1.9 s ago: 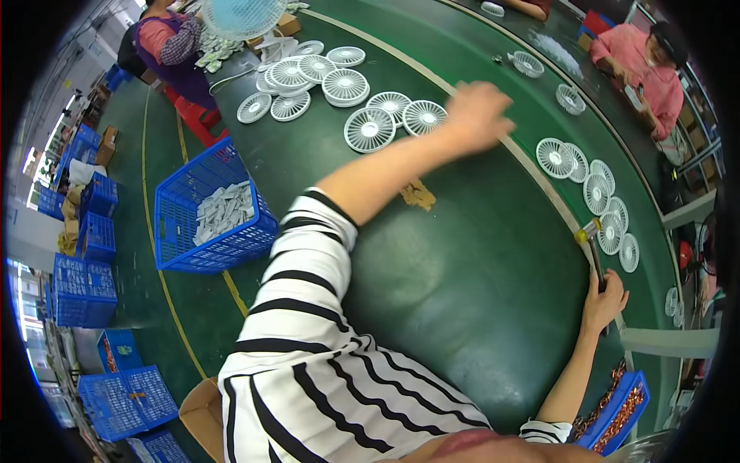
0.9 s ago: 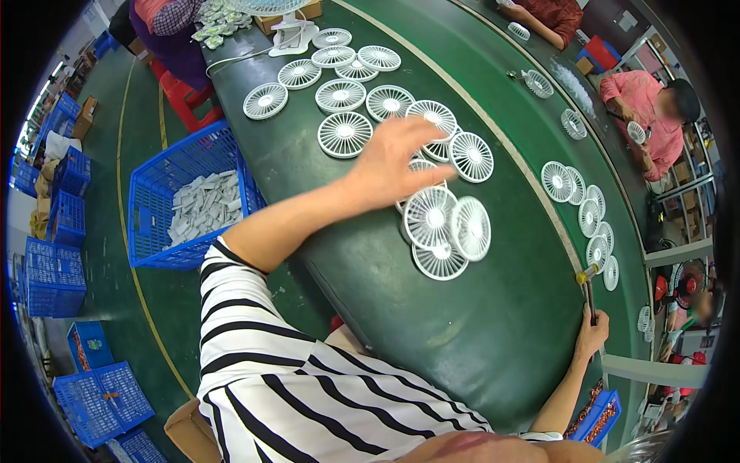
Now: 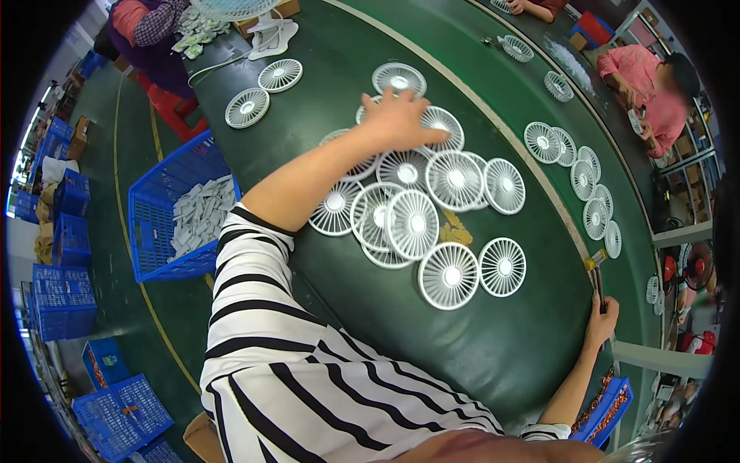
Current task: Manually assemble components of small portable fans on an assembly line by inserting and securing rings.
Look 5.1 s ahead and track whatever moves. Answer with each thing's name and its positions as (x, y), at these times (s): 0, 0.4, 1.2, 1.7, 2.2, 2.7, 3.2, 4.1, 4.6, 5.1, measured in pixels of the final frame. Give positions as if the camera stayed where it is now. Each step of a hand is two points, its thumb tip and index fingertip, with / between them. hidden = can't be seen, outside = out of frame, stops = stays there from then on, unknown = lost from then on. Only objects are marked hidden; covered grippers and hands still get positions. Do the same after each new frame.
yellow-headed mallet: (599, 284) (600, 285) (597, 289) (593, 294) (597, 293) (597, 293) (597, 293) (596, 304) (573, 383) (573, 383)
blue-bladed desk fan: (239, 7) (239, 7) (239, 7) (239, 7) outside outside outside outside stops
white round fan grille: (449, 275) (449, 275) (449, 275) (449, 275) (449, 275) (449, 275) (449, 275) (449, 275) (449, 275) (457, 293)
white round fan grille: (454, 179) (470, 213) stops
white round fan grille: (473, 179) (483, 198) stops
white round fan grille: (406, 171) (416, 190) stops
white round fan grille: (438, 132) (453, 150) stops
white round fan grille: (384, 116) (407, 130) stops
white round fan grille: (399, 82) (452, 105) stops
white round fan grille: (246, 108) (246, 108) (356, 120) (354, 112) stops
white round fan grille: (280, 75) (280, 75) (402, 97) stops
left hand: (445, 142)/(425, 105) (304, 59)/(277, 51) (387, 89)/(375, 79) (251, 52)/(244, 49) (258, 34)/(258, 31) (264, 36)/(264, 40) (263, 37)/(263, 41) (251, 46)/(244, 39) (297, 144)/(297, 121) (470, 313)/(480, 298)
right hand: (597, 295)/(603, 302) (597, 294)/(603, 302) (594, 292)/(601, 300) (591, 299)/(599, 307) (595, 305)/(601, 315) (596, 304)/(601, 315) (595, 301)/(601, 313) (587, 312)/(590, 324) (581, 399)/(584, 407) (581, 395)/(575, 396)

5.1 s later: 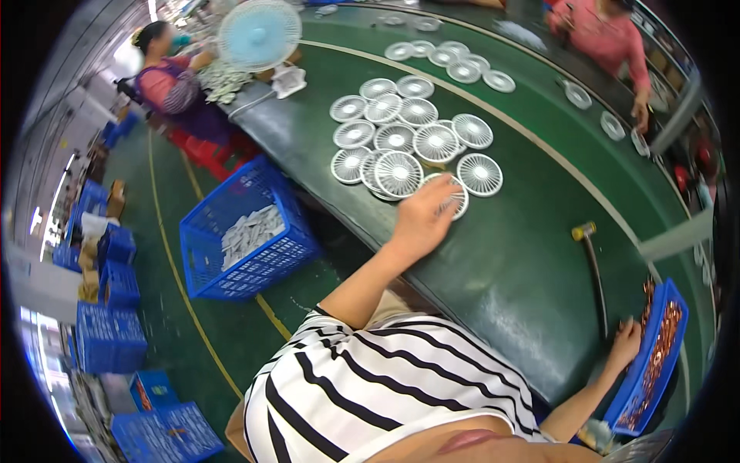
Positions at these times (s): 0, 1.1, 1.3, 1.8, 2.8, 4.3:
white round fan grille: (444, 197) (451, 196) (471, 205) (488, 250) (534, 284) (544, 304)
white round fan grille: hidden hidden (449, 196) (472, 226) (492, 243) hidden
white round fan grille: (398, 174) (398, 174) (398, 174) (398, 174) (398, 174) (456, 201)
copper ring: hidden (587, 301) (568, 310) (565, 291) (538, 285) hidden
left hand: (456, 205)/(458, 189) (469, 213)/(461, 183) (472, 212)/(472, 194) (487, 267)/(501, 231) (527, 290)/(541, 257) (472, 213)/(467, 201)
right hand: (630, 320)/(625, 325) (584, 311)/(587, 312) (564, 313)/(566, 315) (559, 302)/(564, 297) (536, 292)/(547, 278) (621, 329)/(622, 331)

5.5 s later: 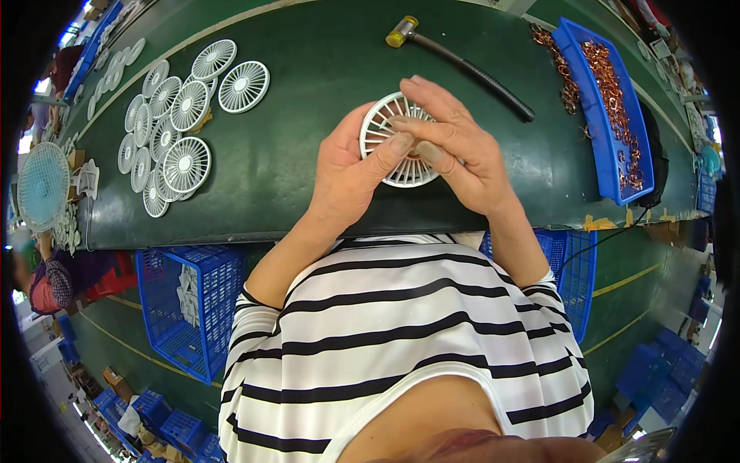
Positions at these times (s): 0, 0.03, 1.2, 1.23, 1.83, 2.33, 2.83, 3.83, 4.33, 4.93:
white round fan grille: (404, 140) (405, 140) (354, 116) stops
white round fan grille: (244, 87) (244, 87) (248, 82) (248, 83) (273, 90) (390, 109) (406, 152) (319, 115) (299, 112) (299, 112)
white round fan grille: (186, 164) (186, 164) (186, 164) (186, 164) (186, 164) (186, 164) (186, 164) (186, 164) (183, 171) (250, 129)
copper ring: hidden hidden hidden hidden (516, 98) (400, 112) hidden hidden hidden hidden
left hand: (402, 139)/(401, 105) (405, 140)/(402, 106) (263, 79)/(232, 69) (259, 81)/(229, 71) (265, 79)/(258, 95) (376, 110)/(371, 95) (400, 147)/(396, 117) (321, 142)/(322, 107) (196, 167)/(171, 157) (237, 132)/(226, 109)
right hand: (418, 153)/(403, 119) (422, 155)/(405, 118) (550, 97)/(561, 105) (547, 99)/(559, 107) (510, 111)/(519, 105) (409, 128)/(412, 120) (413, 172)/(407, 140) (558, 115)/(568, 122) (556, 117)/(565, 125) (512, 128)/(518, 119)

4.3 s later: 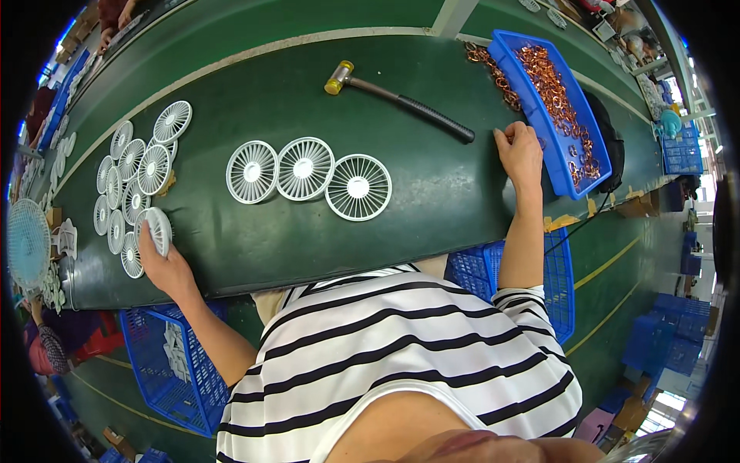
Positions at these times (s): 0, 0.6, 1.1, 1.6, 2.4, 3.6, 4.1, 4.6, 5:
white round fan grille: (155, 233) (207, 196) (317, 174) (323, 193) (351, 220) (405, 232) (431, 220) (431, 179) (422, 153)
copper ring: hidden (451, 137) (357, 180) (340, 184) hidden hidden hidden hidden hidden
left hand: (166, 229)/(143, 220) (199, 197)/(187, 176) (317, 185)/(334, 170) (315, 186)/(312, 155) (350, 215)/(343, 176) (405, 236)/(399, 194) (424, 237)/(429, 188) (425, 204)/(455, 184) (423, 185)/(438, 157)
right hand: (500, 130)/(510, 136) (447, 157)/(452, 147) (355, 195)/(363, 190) (346, 201)/(347, 195) (367, 226)/(350, 203) (408, 248)/(401, 223) (436, 231)/(432, 188) (509, 97)/(517, 98) (508, 102)/(513, 102)

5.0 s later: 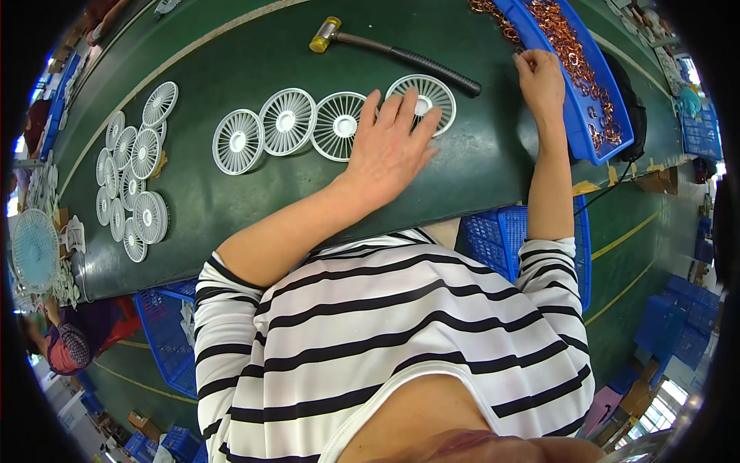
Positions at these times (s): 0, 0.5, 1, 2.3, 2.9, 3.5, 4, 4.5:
white round fan grille: (421, 106) (423, 107) (413, 86) (423, 134) (423, 134) (430, 117) (425, 112) (439, 129)
copper ring: hidden hidden (424, 92) (429, 128) (427, 122) (448, 128) (437, 113) (447, 136)
left hand: (425, 142)/(440, 111) (437, 135)/(423, 83) (427, 104)/(416, 98) (425, 126)/(432, 118) (420, 125)/(429, 119) (408, 93)/(421, 102) (417, 134)/(410, 113) (439, 125)/(434, 102)
right hand: (518, 53)/(525, 54) (470, 56)/(480, 43) (458, 96)/(460, 79) (434, 148)/(431, 138) (427, 142)/(431, 137) (439, 145)/(452, 142) (426, 123)/(436, 121) (448, 142)/(436, 120)

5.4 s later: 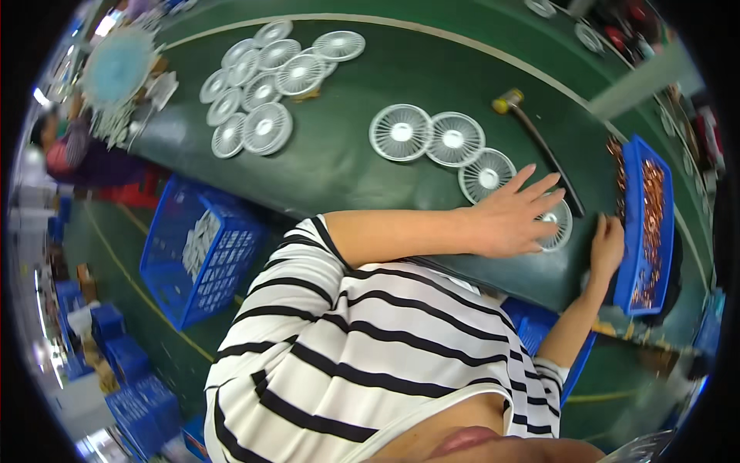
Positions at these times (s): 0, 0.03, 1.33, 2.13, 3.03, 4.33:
white round fan grille: (267, 127) (267, 127) (459, 157) (475, 192) (476, 193) hidden
white round fan grille: hidden hidden (284, 126) (284, 126) (284, 126) (317, 116)
copper ring: hidden hidden (493, 193) (472, 188) hidden hidden
left hand: (531, 243)/(549, 222) (529, 229)/(546, 207) (422, 134)/(446, 146) (469, 190)/(476, 156) (473, 178)/(479, 161) (323, 128)/(309, 106)
right hand: (602, 215)/(604, 220) (602, 214)/(604, 220) (485, 205)/(501, 204) (473, 207)/(480, 180) (473, 203)/(475, 182) (610, 200)/(617, 208)

